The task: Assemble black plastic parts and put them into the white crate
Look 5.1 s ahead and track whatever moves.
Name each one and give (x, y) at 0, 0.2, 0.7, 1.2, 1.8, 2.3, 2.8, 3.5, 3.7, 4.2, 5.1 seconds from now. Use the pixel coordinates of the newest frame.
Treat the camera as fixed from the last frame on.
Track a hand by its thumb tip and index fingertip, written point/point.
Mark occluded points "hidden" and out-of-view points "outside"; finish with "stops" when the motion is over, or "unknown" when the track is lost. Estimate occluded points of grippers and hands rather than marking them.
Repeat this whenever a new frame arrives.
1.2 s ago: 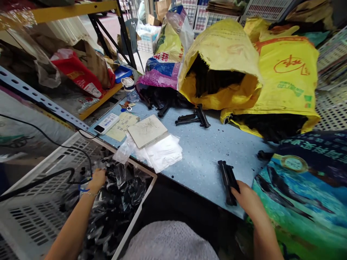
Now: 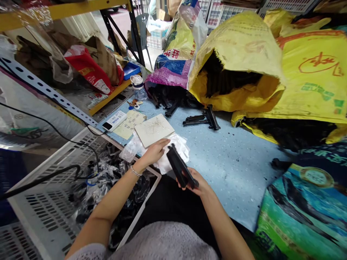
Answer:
black plastic part set: (181, 168) (180, 163) (128, 176) hidden hidden hidden hidden hidden hidden hidden hidden
black plastic part set: (211, 118) (211, 118) (211, 118) (215, 123) (222, 167) (218, 155) (235, 177) stops
black plastic part set: (195, 120) (195, 120) (195, 120) (195, 120) (195, 120) (195, 120) (188, 139) (199, 151) (209, 168) (219, 172) (219, 172)
black plastic part set: hidden hidden hidden hidden hidden hidden hidden hidden hidden (191, 104) (191, 178)
small clear plastic bag: (169, 150) (171, 152) (128, 171) hidden hidden hidden hidden hidden hidden hidden hidden
left hand: (162, 149)/(171, 141) (167, 162)/(178, 151) (129, 195)/(138, 188) (152, 170)/(152, 173) (214, 170)/(212, 162) (212, 168)/(208, 155) unknown
right hand: (181, 169)/(177, 171) (179, 164)/(175, 166) (186, 172)/(180, 166) (215, 127)/(213, 131) (221, 154)/(217, 166) (210, 149)/(206, 152) (194, 142)/(193, 142) (205, 160)/(205, 171) (197, 123)/(196, 124) (200, 108)/(196, 104) (209, 133)/(205, 132)

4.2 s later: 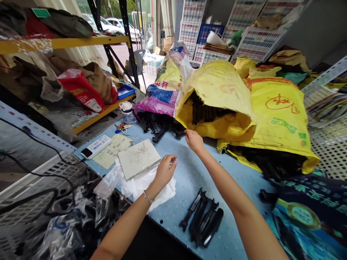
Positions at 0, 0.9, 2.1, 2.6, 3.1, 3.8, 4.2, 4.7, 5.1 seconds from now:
black plastic part set: (178, 131) (176, 219) (198, 211) (205, 195) (212, 235) (206, 213) stops
black plastic part set: (159, 134) (159, 134) (159, 134) (159, 134) (159, 134) (157, 141) (190, 176) (191, 189) outside
left hand: (177, 164)/(179, 161) (191, 198)/(191, 186) outside/(225, 230) (184, 194)/(204, 201) (203, 247)/(216, 206) (175, 147)/(171, 137) (187, 175)/(193, 175) (197, 192)/(196, 194) (200, 248)/(220, 243)
right hand: (186, 136)/(183, 131) (195, 163)/(192, 161) unknown

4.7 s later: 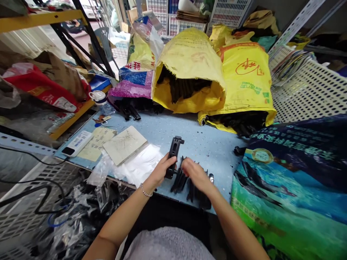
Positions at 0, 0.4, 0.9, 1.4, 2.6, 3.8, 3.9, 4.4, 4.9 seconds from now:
black plastic part set: (173, 156) (199, 194) (177, 161) (174, 166) stops
black plastic part set: hidden hidden hidden (209, 136) (177, 158) (176, 162) (169, 158) (149, 177) (133, 181)
small clear plastic bag: hidden hidden hidden hidden hidden (149, 164) (148, 164) (142, 164) (133, 174)
left hand: (178, 157)/(179, 159) (182, 193)/(193, 183) (175, 168)/(171, 157) (186, 148)/(187, 142) unknown

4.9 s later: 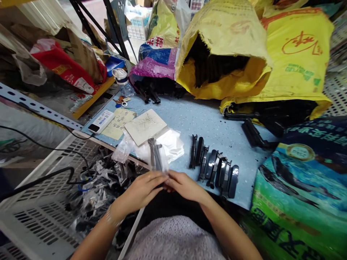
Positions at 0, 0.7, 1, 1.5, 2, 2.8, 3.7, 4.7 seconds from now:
black plastic part set: (209, 165) (209, 165) (209, 165) (209, 165) (209, 165) (209, 165) (179, 159) hidden
black plastic part set: (197, 151) (196, 136) (180, 142) (168, 159) (170, 162) hidden hidden hidden
small clear plastic bag: hidden (169, 149) (165, 149) (164, 145) (157, 147) hidden hidden hidden
left hand: (157, 193)/(168, 180) (168, 155)/(168, 154) (165, 147)/(164, 149) (156, 148)/(165, 138) (158, 163)/(167, 147) (116, 187)/(122, 182) (161, 146)/(164, 145) (113, 183)/(114, 179)
right hand: (172, 174)/(165, 173) (202, 148)/(201, 141) (184, 151)/(180, 150) (174, 164)/(172, 166) (174, 169)/(168, 170) (217, 166)/(199, 157) (178, 170)/(182, 164) (226, 167)/(214, 160)

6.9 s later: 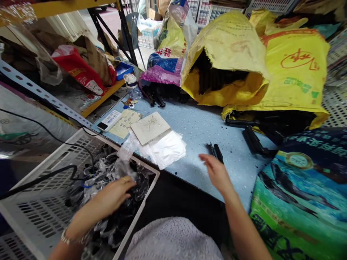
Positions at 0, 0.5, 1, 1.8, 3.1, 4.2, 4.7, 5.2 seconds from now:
black plastic part set: (216, 153) (209, 165) (190, 155) (172, 161) hidden hidden hidden hidden
black plastic part set: (252, 140) (252, 140) (252, 140) (252, 140) (247, 142) (209, 156) (250, 166) (250, 166)
black plastic part set: (239, 123) (239, 123) (239, 123) (239, 123) (239, 123) (239, 123) (205, 139) (202, 144)
left hand: (128, 190)/(137, 184) (151, 163)/(149, 169) (169, 147)/(168, 149) (165, 169)/(176, 159) (140, 167)/(133, 172) (203, 153)/(202, 149) (212, 140)/(201, 127) (206, 139)/(203, 131)
right hand: (206, 163)/(197, 157) (226, 166)/(219, 162) (193, 169)/(193, 158) (177, 171)/(175, 162) (250, 142)/(248, 142) (217, 142)/(214, 146) (218, 140)/(212, 141) (205, 156)/(205, 161)

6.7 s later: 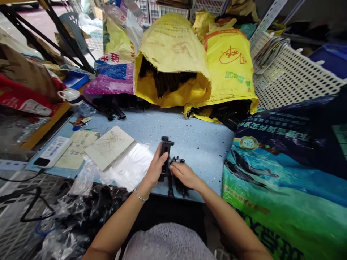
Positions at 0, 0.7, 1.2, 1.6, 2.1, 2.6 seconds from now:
black plastic part set: (165, 155) (161, 176) stops
black plastic part set: hidden (178, 154) (162, 156) (150, 161) (168, 163) hidden
black plastic part set: hidden (227, 122) (227, 122) (227, 122) (213, 129) (167, 156)
left hand: (166, 153)/(166, 147) (173, 143)/(178, 141) (166, 154)/(161, 142) (153, 156)/(152, 158) (171, 162)/(169, 157) (178, 161)/(167, 144)
right hand: (172, 163)/(174, 171) (195, 162)/(189, 154) (172, 154)/(173, 164) (183, 152)/(180, 155) (214, 126)/(213, 125) (181, 159)/(183, 152)

